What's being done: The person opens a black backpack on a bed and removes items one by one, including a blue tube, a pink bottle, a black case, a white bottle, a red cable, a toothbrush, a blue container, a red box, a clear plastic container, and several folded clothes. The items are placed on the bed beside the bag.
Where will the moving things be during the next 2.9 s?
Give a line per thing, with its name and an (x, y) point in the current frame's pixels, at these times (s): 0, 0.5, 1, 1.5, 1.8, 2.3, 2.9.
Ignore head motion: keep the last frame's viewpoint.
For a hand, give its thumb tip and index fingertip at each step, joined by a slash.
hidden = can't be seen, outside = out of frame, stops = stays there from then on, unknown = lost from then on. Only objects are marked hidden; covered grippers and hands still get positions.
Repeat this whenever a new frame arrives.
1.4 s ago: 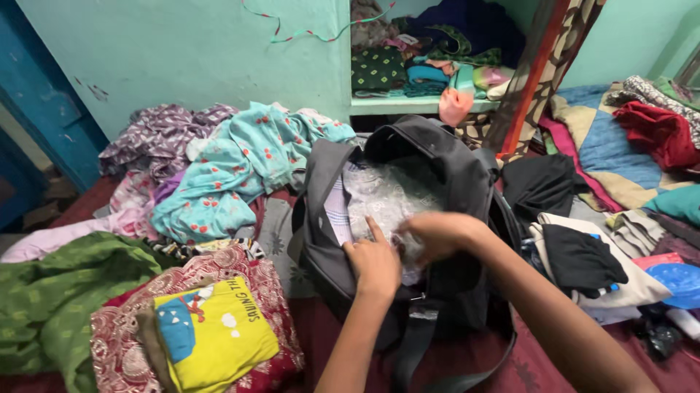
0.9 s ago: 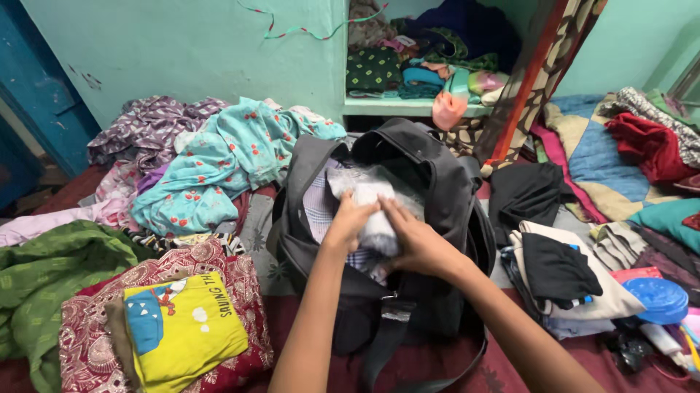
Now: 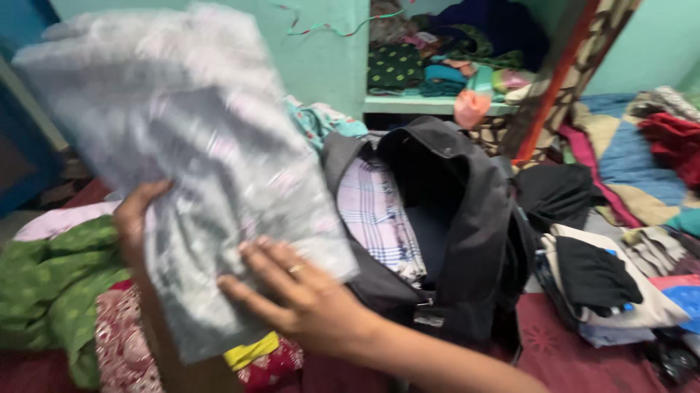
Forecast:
grey patterned folded garment: (191, 175) (206, 307) stops
lavender plaid folded cloth: (376, 218) (376, 218) (376, 218) (400, 219) (477, 205) (107, 298) outside
left hand: (147, 234)/(147, 211) (138, 284)/(90, 273) (376, 242)/(361, 222) (359, 253)/(332, 224) (362, 252)/(338, 228) (358, 256)/(338, 231) (227, 303)/(166, 298)
right hand: (273, 309)/(234, 281) (296, 289)/(284, 282) (389, 227)/(413, 223) (386, 226)/(386, 200) (407, 151)/(405, 117) (210, 290)/(185, 238) (319, 234)/(297, 207)

